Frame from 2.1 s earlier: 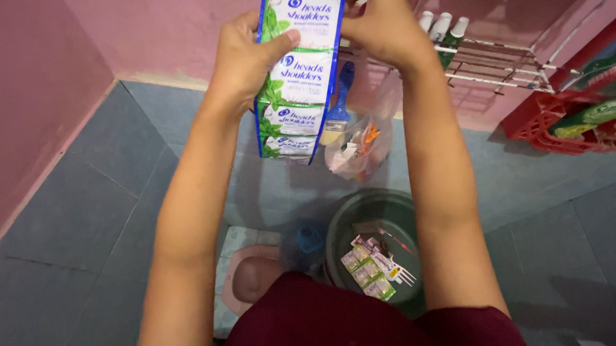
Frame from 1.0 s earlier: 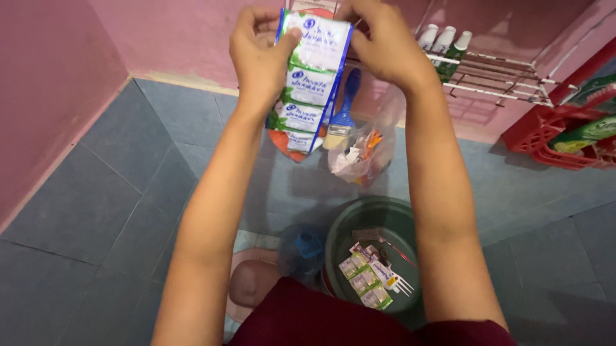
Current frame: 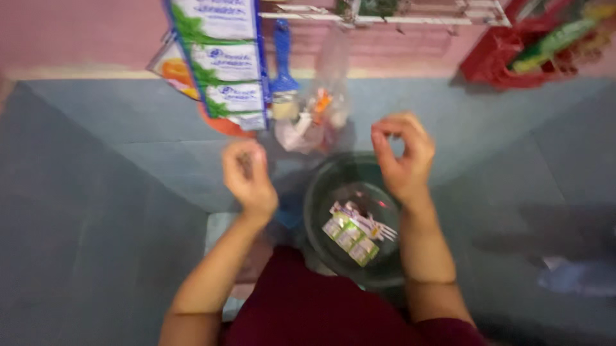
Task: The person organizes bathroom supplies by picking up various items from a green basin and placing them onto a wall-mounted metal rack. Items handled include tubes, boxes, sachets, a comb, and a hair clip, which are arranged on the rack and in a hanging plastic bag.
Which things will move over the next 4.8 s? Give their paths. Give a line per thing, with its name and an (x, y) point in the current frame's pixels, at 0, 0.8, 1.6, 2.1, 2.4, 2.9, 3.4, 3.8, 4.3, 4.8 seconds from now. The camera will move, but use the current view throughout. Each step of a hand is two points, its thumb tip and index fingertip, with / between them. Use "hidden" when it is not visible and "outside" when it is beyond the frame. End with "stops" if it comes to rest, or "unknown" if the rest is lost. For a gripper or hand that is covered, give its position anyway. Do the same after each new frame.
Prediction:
green Dove sachet strip: (349, 239) (349, 239) (356, 246) (386, 212) (409, 210) (356, 190) (262, 42) outside (298, 44) (303, 31)
left hand: (259, 151)/(254, 149) (333, 227)/(335, 219) (327, 225)/(329, 220) (363, 201)/(369, 215) (402, 208)/(408, 198) (339, 186)/(347, 159) (225, 27)/(248, 3) outside (278, 17)/(291, 4) outside
right hand: (374, 133)/(378, 129) (353, 244)/(360, 232) (353, 234)/(356, 232) (402, 221)/(403, 209) (421, 245)/(420, 224) (413, 150)/(413, 144) outside outside outside outside

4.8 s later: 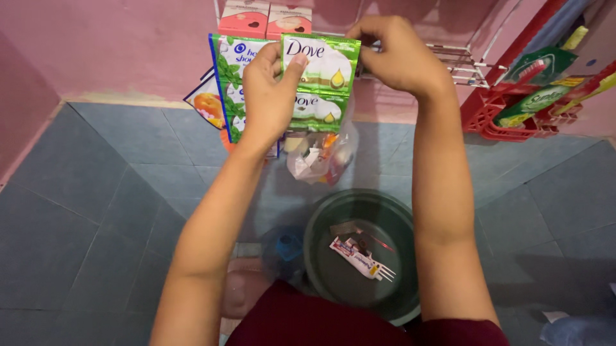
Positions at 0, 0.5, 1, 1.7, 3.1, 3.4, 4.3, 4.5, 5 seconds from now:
green Dove sachet strip: (318, 82) (320, 76) (314, 97) (320, 57) (318, 104) stops
Pepsodent toothpaste tube: (355, 259) (355, 259) (355, 259) (355, 259) (355, 259) (355, 259) (359, 262) (360, 263) (408, 243)
left hand: (305, 57)/(303, 47) (302, 34)/(278, 17) (298, 68)/(277, 39) (295, 23)/(285, 8) (327, 207)/(327, 203) (352, 243)/(352, 238) (335, 248)/(336, 242) (337, 250)/(339, 246) (403, 236)/(408, 243)
right hand: (356, 53)/(348, 46) (352, 28)/(345, 27) (359, 50)/(347, 32) (378, 44)/(364, 15) (400, 183)/(402, 179) (385, 249)/(386, 248) (371, 274)/(379, 264) (370, 272)/(376, 265) (423, 267)/(433, 270)

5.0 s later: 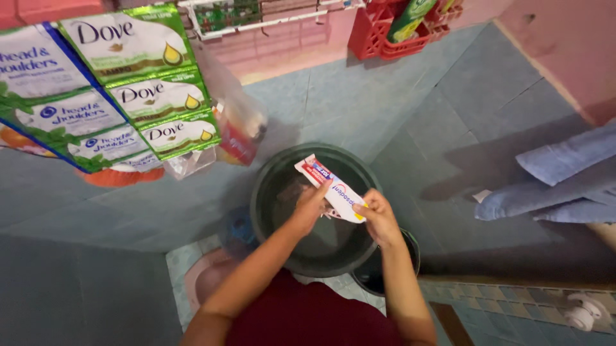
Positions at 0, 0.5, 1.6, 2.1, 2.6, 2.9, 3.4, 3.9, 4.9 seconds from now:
Pepsodent toothpaste tube: (335, 190) (372, 87) outside outside stops
small red and black scissors: (313, 202) (313, 202) (313, 202) (313, 202) (313, 202) (313, 202) (313, 202) (353, 164) (297, 212)
left hand: (327, 186)/(335, 190) (374, 81)/(378, 80) (284, 70)/(315, 73) (287, 133)/(300, 128) (300, 197)/(304, 191) (303, 212)/(307, 207) (302, 215)/(304, 210) (362, 173)/(360, 168) (304, 213)/(300, 205)
right hand: (355, 207)/(364, 206) (395, 131)/(403, 108) outside (342, 120)/(334, 121) (322, 216)/(328, 206) (324, 216)/(328, 214) (325, 212)/(327, 212) (375, 178)/(373, 171) (326, 192)/(326, 191)

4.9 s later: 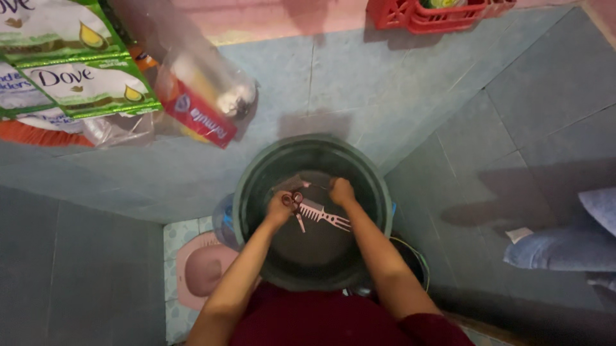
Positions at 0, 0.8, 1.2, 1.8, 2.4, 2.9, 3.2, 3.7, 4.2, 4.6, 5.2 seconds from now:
small red and black scissors: (293, 202) (488, 11) outside outside outside stops
pink wide-tooth comb: (323, 216) (323, 216) (323, 216) (323, 216) (323, 216) (314, 216) (311, 216) (348, 173) outside outside outside
left hand: (297, 204)/(293, 195) (352, 152)/(356, 146) (352, 147)/(355, 140) (335, 148)/(338, 141) (315, 162)/(319, 156) (286, 203)/(287, 198) (281, 205)/(283, 201) (316, 177)/(318, 172) (481, 126)/(481, 115) (468, 117)/(468, 108) (444, 115)/(444, 107)
right hand: (327, 186)/(327, 184) (561, 1)/(544, 11) outside outside (405, 54)/(417, 44) (316, 221)/(323, 214) (313, 225)/(319, 213) (354, 173)/(354, 172) outside outside outside

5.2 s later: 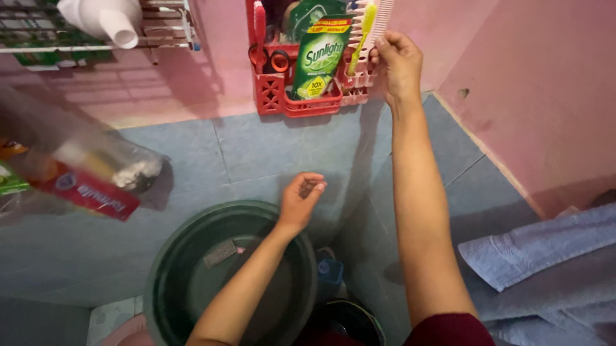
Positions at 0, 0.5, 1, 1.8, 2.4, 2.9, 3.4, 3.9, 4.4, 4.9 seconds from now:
brown scrub brush: (219, 254) (219, 254) (219, 254) (214, 267) (178, 218) (59, 95) (14, 51) (30, 52) stops
red toothbrush: (246, 252) (246, 252) (246, 252) (246, 252) (246, 252) (246, 252) (246, 252) (246, 252) (246, 252) (244, 267)
left hand: (321, 186)/(321, 180) (276, 197)/(276, 191) (191, 255)/(200, 256) (216, 269)/(213, 263) (145, 243)/(142, 232) (19, 125)/(43, 100) outside (50, 189)/(57, 159) (187, 275)/(203, 275) (177, 287)/(201, 284)
right hand: (378, 37)/(379, 31) (384, 68)/(392, 60) (241, 249)/(242, 249) (213, 260)/(211, 253) (175, 234)/(180, 212) (20, 162)/outside outside (121, 190)/(118, 182) (252, 268)/(256, 266) (254, 266)/(256, 269)

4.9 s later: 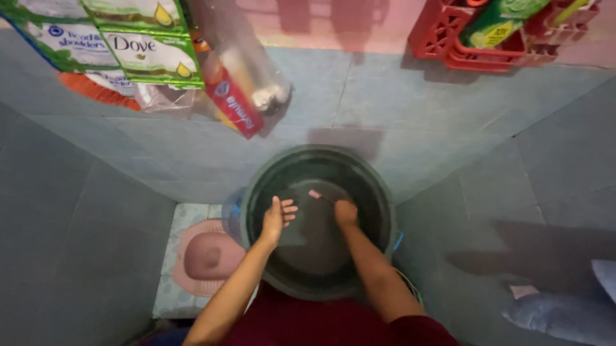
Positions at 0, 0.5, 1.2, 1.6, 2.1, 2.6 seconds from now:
red toothbrush: (329, 200) (487, 124) outside outside outside outside
left hand: (274, 198)/(292, 202) (332, 166)/(353, 168) (385, 158)/(406, 161) (375, 158)/(397, 160) (368, 162)/(389, 162) (294, 183)/(319, 167)
right hand: (337, 202)/(338, 206) (468, 141)/(470, 140) outside outside (614, 11)/outside (428, 170)/(401, 164)

